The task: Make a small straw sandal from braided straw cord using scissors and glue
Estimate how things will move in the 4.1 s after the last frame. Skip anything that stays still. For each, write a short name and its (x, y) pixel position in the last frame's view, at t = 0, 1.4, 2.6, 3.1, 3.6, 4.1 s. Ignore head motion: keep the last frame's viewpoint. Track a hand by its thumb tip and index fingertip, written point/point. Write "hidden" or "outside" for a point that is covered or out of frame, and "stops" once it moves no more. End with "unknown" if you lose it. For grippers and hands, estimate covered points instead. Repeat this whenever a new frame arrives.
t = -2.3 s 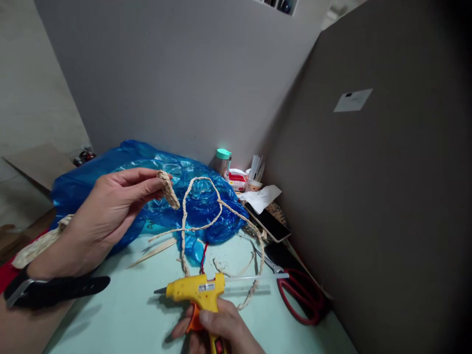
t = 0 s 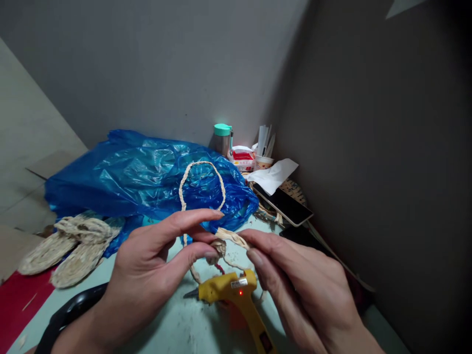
small coiled straw sole: (219, 247) (221, 254) (232, 259) (234, 258) (230, 249) (224, 244)
long braided straw cord: (182, 197) (182, 198) (187, 202) (190, 204) (188, 202) (184, 202)
left hand: (208, 240)/(221, 215) (209, 238)/(223, 215) (217, 247)/(238, 235) (219, 246)/(235, 242) (214, 238)/(224, 231) (216, 229)/(217, 222)
right hand: (254, 259)/(236, 240) (260, 266)/(246, 247) (248, 269)/(243, 278) (248, 271)/(236, 276) (254, 270)/(229, 241) (254, 272)/(228, 241)

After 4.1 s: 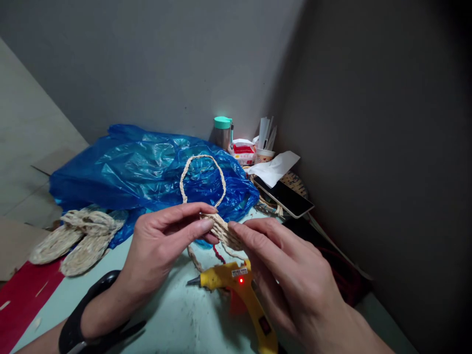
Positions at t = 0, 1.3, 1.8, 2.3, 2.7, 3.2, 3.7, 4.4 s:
small coiled straw sole: (223, 233) (226, 230) (228, 253) (232, 259) (235, 259) (232, 251) (233, 248) (232, 258)
long braided straw cord: (183, 192) (180, 192) (182, 195) (187, 198) (192, 203) stops
left hand: (215, 219)/(216, 213) (218, 219)/(219, 214) (230, 250)/(235, 240) (231, 257)/(234, 241) (235, 257)/(238, 250) (234, 243)/(235, 240) (234, 242)/(236, 241) (231, 250)/(240, 248)
right hand: (253, 259)/(227, 230) (240, 244)/(233, 230) (237, 261)/(228, 252) (248, 271)/(239, 255) (258, 254)/(248, 255) (258, 252)/(242, 247) (248, 252)/(240, 243) (246, 261)/(243, 255)

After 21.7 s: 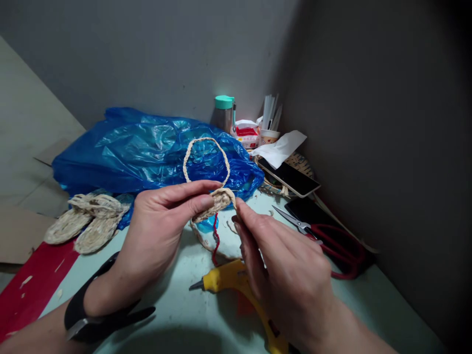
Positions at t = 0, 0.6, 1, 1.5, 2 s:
small coiled straw sole: (212, 206) (223, 217) (230, 223) stops
long braided straw cord: (232, 197) (189, 179) stops
left hand: (221, 193)/(222, 182) (228, 206)/(229, 187) (231, 210)/(236, 193) (233, 208)/(234, 199) (233, 207)/(230, 199)
right hand: (243, 227)/(234, 202) (248, 232)/(232, 199) (252, 229)/(237, 206) (247, 228)/(234, 208) (223, 235)/(229, 203)

